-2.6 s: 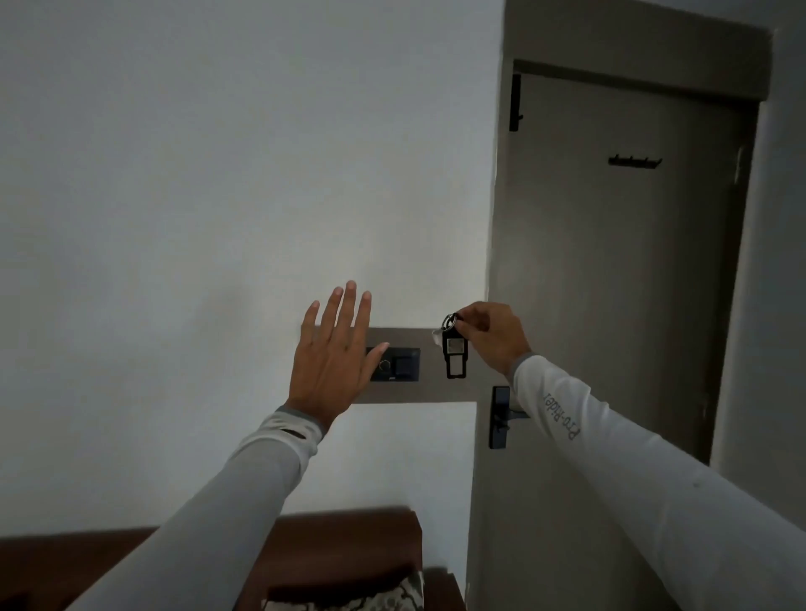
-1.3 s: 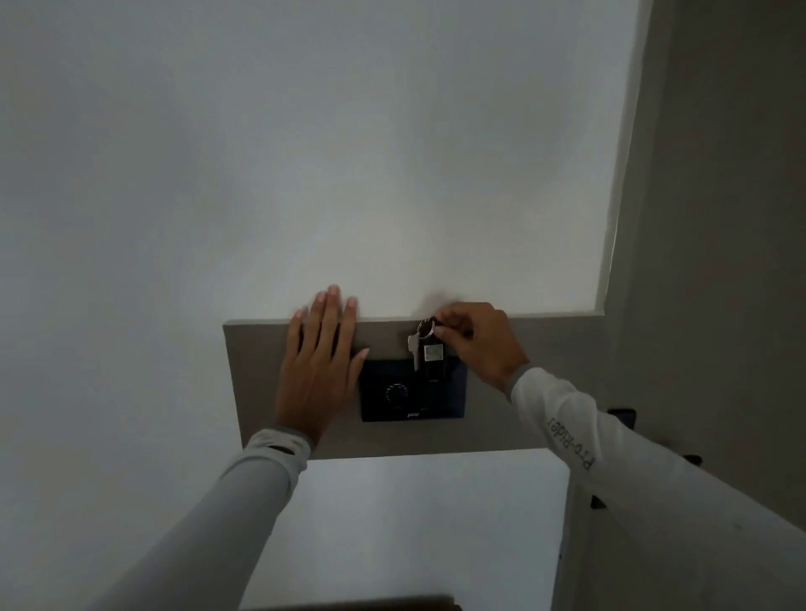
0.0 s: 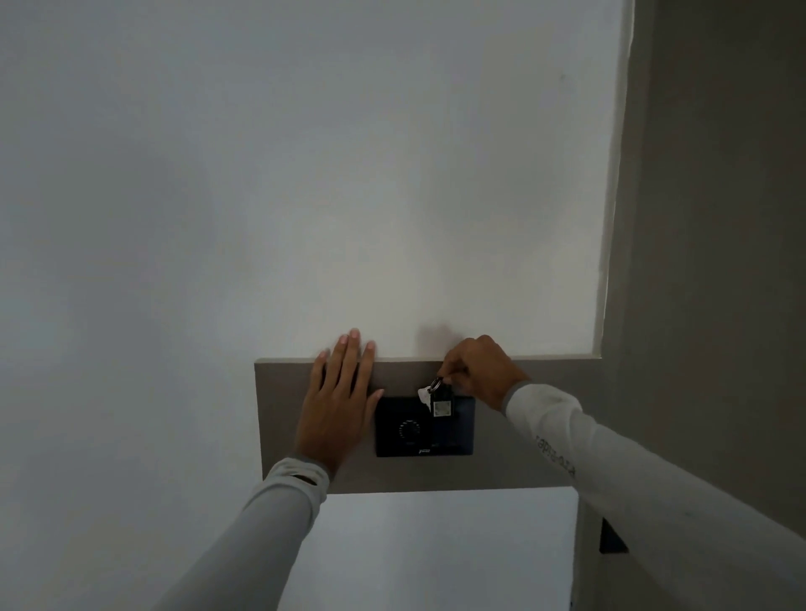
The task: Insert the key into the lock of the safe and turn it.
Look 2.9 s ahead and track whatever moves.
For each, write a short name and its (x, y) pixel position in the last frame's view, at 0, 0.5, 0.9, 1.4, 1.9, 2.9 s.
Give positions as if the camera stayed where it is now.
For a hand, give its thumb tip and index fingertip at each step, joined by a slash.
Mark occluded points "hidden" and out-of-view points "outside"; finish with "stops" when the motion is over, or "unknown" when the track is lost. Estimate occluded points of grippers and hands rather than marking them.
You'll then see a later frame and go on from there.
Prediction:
right hand: (453, 380)/(447, 375) (424, 386)/(438, 380) (428, 367)/(434, 361) (440, 385)/(428, 373) (441, 377)/(441, 373) (449, 392)/(450, 400)

